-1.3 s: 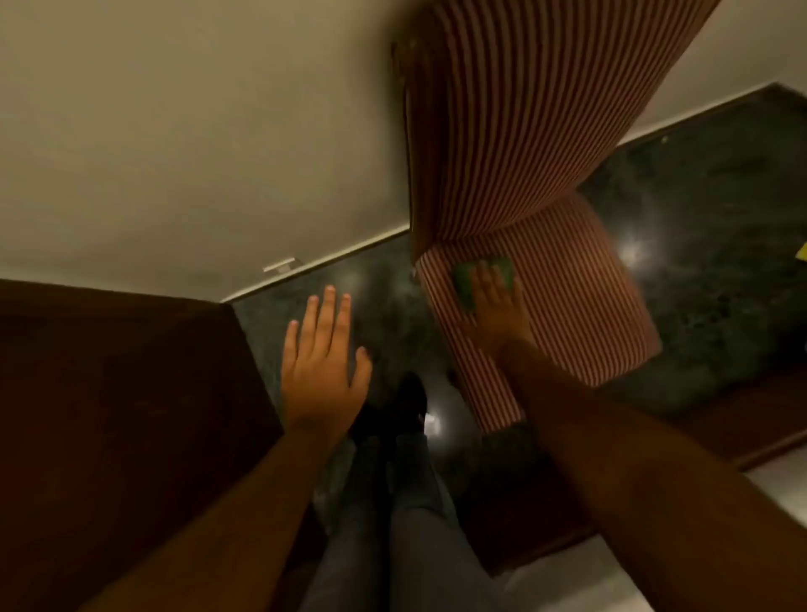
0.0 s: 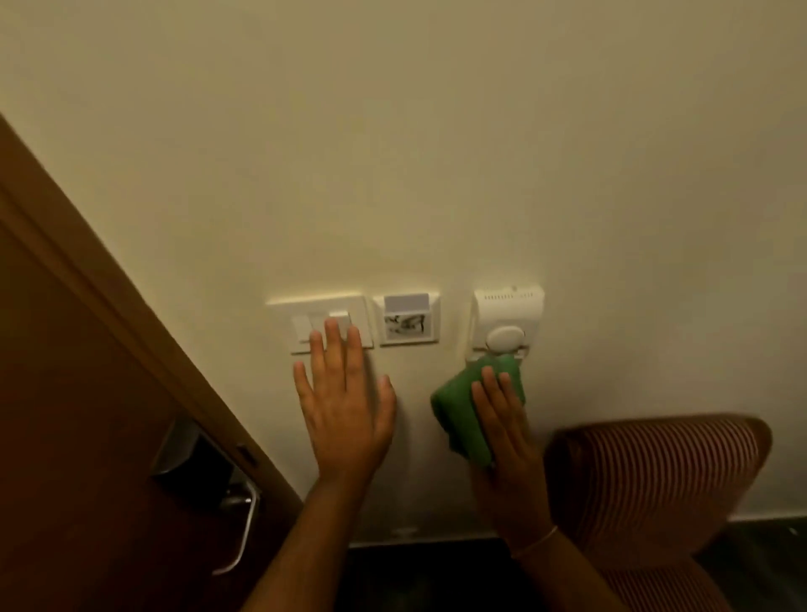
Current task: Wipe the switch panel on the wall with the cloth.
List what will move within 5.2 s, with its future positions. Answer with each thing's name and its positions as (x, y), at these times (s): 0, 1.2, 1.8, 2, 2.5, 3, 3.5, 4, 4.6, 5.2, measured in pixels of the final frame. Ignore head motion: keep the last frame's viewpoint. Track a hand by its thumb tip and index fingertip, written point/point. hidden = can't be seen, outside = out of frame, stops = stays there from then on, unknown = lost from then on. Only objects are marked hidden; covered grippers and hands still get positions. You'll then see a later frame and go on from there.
green cloth: (477, 404) (423, 360) (418, 355) (411, 340) (419, 343) (398, 343) (377, 344) (380, 356) (419, 339) (376, 354)
left hand: (378, 375)/(339, 324) (296, 202)/(269, 149) (296, 205)/(270, 153) (296, 203)/(271, 152) (296, 203)/(270, 155) (296, 205)/(269, 154) (294, 204)/(263, 148) (297, 204)/(264, 149) (295, 204)/(270, 151) (296, 206)/(263, 152)
right hand: (472, 427)/(481, 381) (422, 375)/(426, 336) (412, 364)/(419, 335) (396, 352)/(409, 319) (408, 354)/(431, 325) (393, 351)/(410, 320) (370, 354)/(381, 323) (377, 367)/(376, 336) (407, 348)/(423, 317) (372, 362)/(373, 333)

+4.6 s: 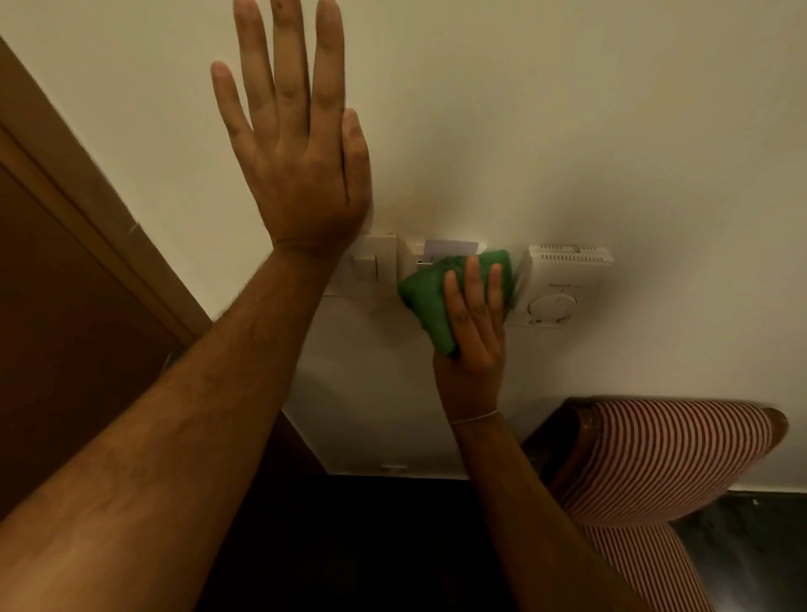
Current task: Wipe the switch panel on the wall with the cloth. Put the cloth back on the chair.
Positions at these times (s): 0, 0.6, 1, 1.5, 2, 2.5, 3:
green cloth: (454, 295) (401, 306) (458, 307) (439, 318) (474, 379) (578, 555) (590, 563)
left hand: (325, 106)/(298, 18) (327, 108)/(290, 15) (327, 107)/(291, 27) (332, 100)/(285, 4) (363, 280)/(308, 213) (469, 546)/(451, 494) (487, 599)/(478, 549)
right hand: (438, 304)/(463, 271) (395, 314)/(400, 283) (443, 316)/(469, 286) (432, 328)/(439, 297) (478, 410)/(467, 356) (577, 604)/(572, 553) (585, 581)/(582, 543)

